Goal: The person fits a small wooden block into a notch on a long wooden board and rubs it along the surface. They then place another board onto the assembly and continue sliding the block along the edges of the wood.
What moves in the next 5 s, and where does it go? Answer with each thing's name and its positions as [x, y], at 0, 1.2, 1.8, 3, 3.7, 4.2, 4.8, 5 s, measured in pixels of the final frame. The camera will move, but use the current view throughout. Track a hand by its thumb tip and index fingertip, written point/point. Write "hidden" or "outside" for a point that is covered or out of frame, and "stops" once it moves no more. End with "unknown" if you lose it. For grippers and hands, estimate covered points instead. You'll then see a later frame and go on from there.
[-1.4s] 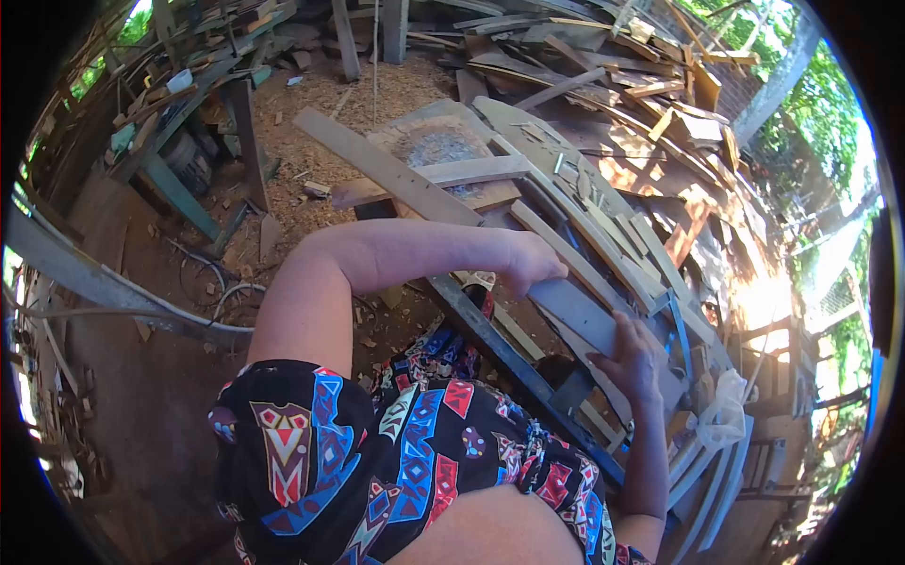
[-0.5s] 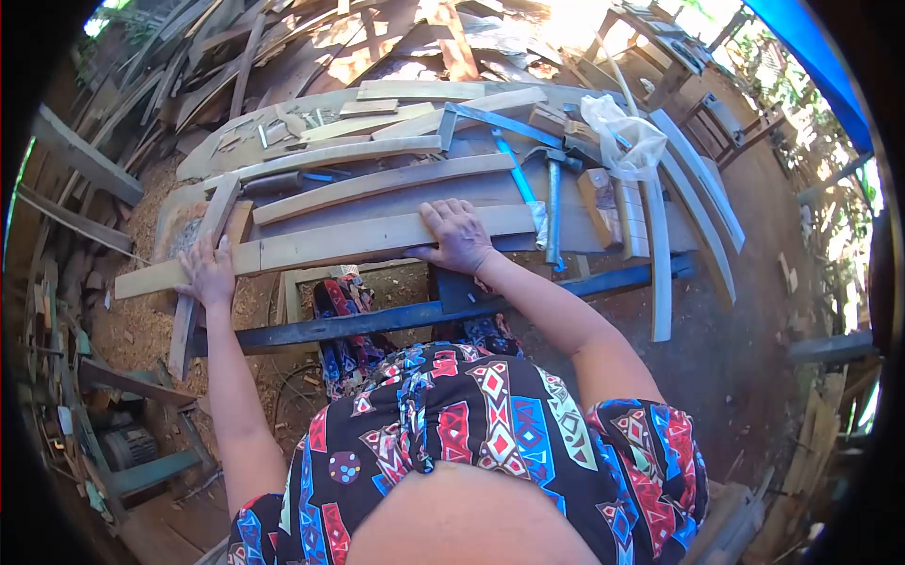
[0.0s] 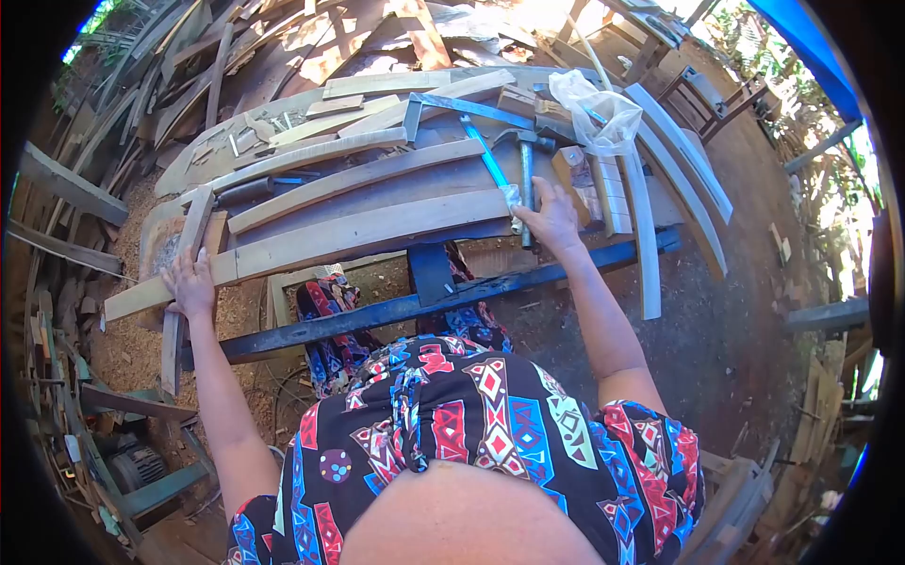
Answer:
long wooden board: [304, 246] [299, 245] [296, 249] [280, 252] [282, 249] [254, 249] [271, 249] [264, 252]
small wooden sanding block: [611, 192] [612, 193] [469, 198] [317, 233] [444, 208] [223, 257] [428, 222] [320, 236]
left hand: [204, 255]/[186, 248] [202, 253]/[181, 246] [183, 263]/[165, 261] [181, 268]/[165, 261] [181, 267]/[165, 261] [176, 273]/[149, 268] stops
right hand: [517, 209]/[539, 175] [606, 186]/[616, 160] [482, 210]/[459, 188] [337, 243]/[301, 232] [464, 226]/[438, 205] [232, 272]/[209, 257] [451, 240]/[420, 222] [341, 254]/[309, 236]

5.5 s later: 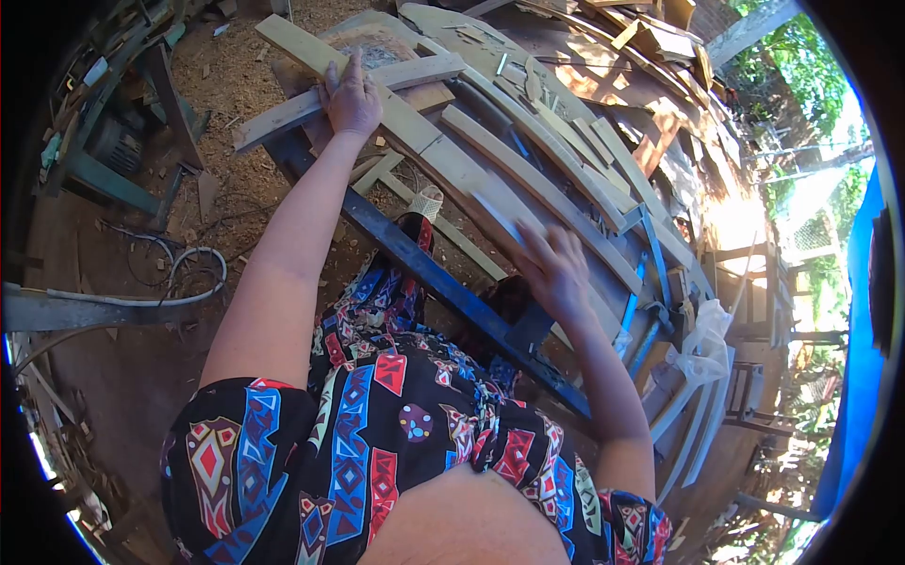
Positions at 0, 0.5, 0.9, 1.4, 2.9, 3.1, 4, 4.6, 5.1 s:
long wooden board: [450, 165] [444, 158] [433, 143] [423, 140] [411, 129] [416, 129] [454, 174] [441, 154] [458, 173]
small wooden sanding block: [520, 229] [527, 209] [475, 165] [546, 248] [511, 219] [566, 281] [566, 269] [418, 122] [546, 248]
left hand: [367, 78]/[359, 49] [369, 82]/[361, 52] [371, 84]/[358, 54] [373, 85]/[356, 55] [372, 86]/[363, 68] stops
right hand: [522, 259]/[524, 224] [528, 240]/[533, 204] [479, 196]/[479, 160] [551, 282]/[558, 243] [523, 243]/[531, 204] [559, 302]/[576, 269] [549, 286]/[552, 248] [390, 130]/[384, 98] [522, 265]/[527, 220]

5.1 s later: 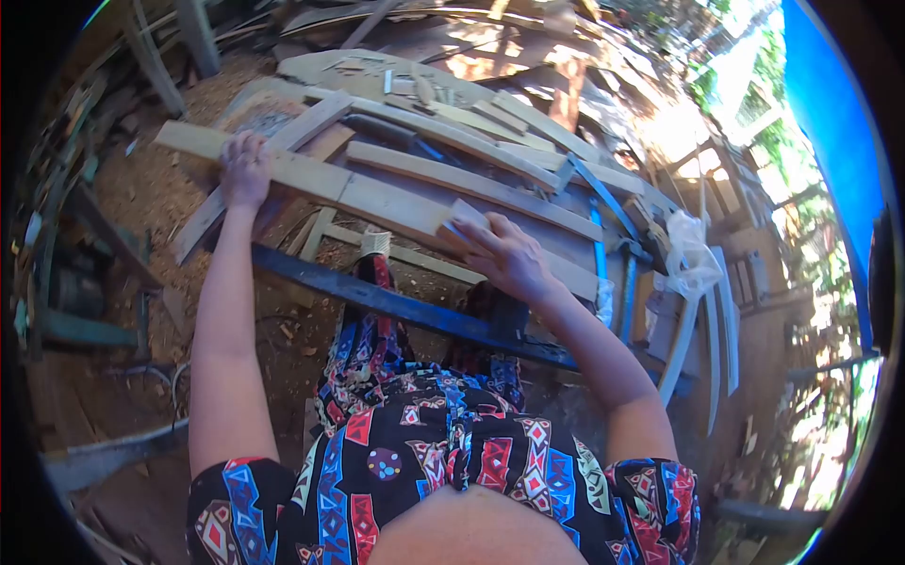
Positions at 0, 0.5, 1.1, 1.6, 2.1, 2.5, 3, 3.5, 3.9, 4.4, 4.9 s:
small wooden sanding block: [488, 237] [396, 206] [533, 244] [420, 203] [555, 249] [480, 217] [534, 246] [445, 211] [406, 196] stops
right hand: [472, 262]/[458, 220] [363, 219]/[336, 197] [506, 256]/[497, 222] [376, 209]/[362, 177] [529, 263]/[523, 221] [437, 229]/[423, 196] [506, 260]/[498, 219] [397, 222]/[390, 191] [364, 206]/[384, 152] [371, 210]/[386, 177] [373, 210]/[388, 180]

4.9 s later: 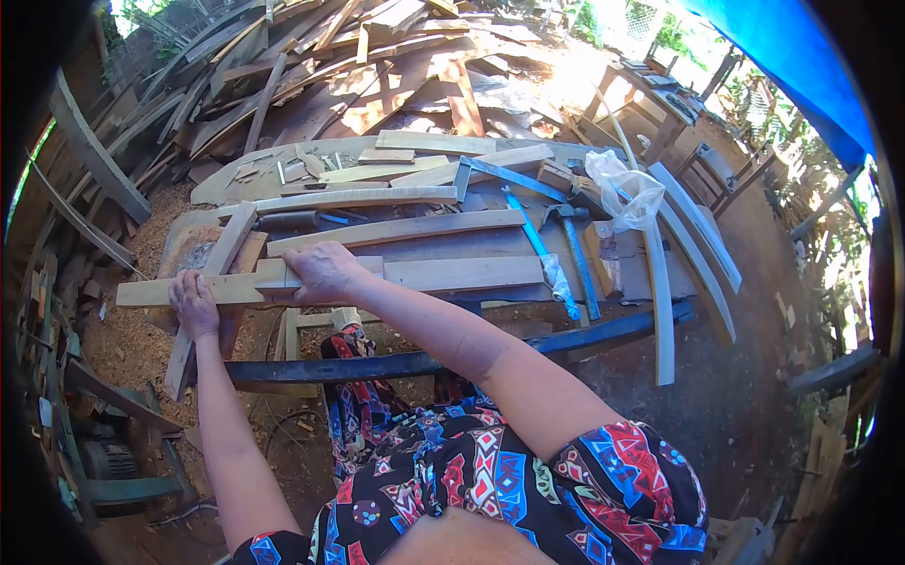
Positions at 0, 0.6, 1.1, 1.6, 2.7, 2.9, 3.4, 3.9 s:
right hand: [296, 298]/[299, 266] [296, 299]/[295, 264] [274, 299]/[297, 266] [275, 300]/[297, 266] [274, 297]/[295, 262] [282, 302]/[301, 266] [273, 292]/[298, 267] [273, 295]/[297, 267]

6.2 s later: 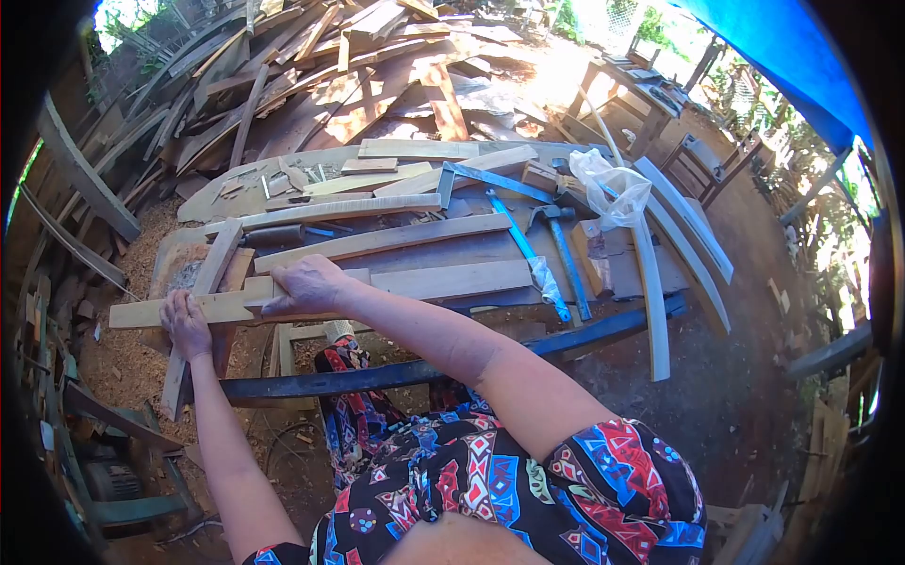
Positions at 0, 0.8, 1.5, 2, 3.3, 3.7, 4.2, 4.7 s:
right hand: [265, 315]/[288, 282] [266, 317]/[287, 283] [265, 315]/[286, 282] [267, 316]/[289, 283] [264, 311]/[288, 282] [272, 320]/[265, 274] [281, 320]/[261, 282] [276, 319]/[260, 280]

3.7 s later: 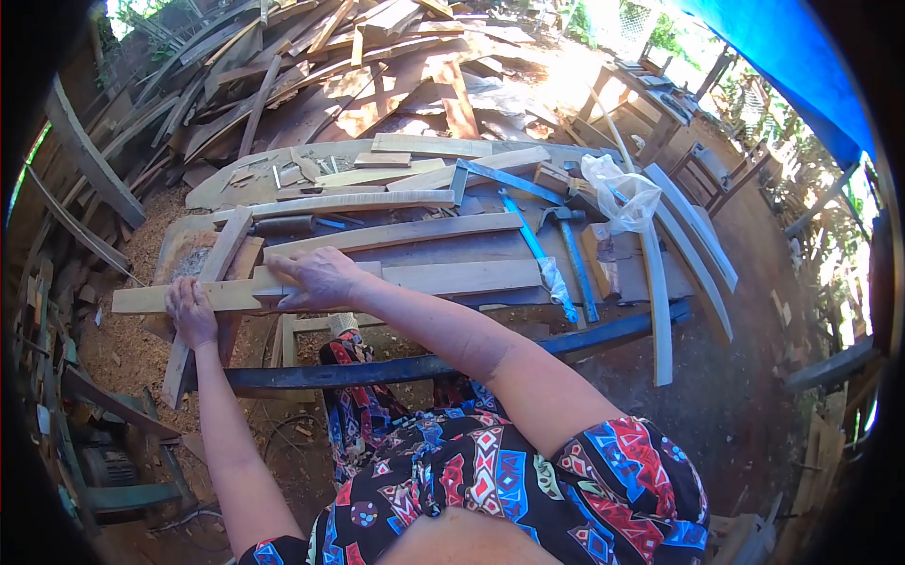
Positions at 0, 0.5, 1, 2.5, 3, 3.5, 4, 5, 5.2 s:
small wooden sanding block: [317, 278] [316, 279] [317, 280] [455, 271] [278, 286] [464, 269] [276, 287] [279, 303] [304, 292]
right hand: [281, 310]/[275, 263] [290, 309]/[272, 271] [285, 309]/[270, 269] [441, 291]/[421, 250] [258, 309]/[237, 280] [454, 290]/[438, 250] [244, 305]/[233, 278] [267, 324]/[237, 299] [289, 311]/[260, 284]

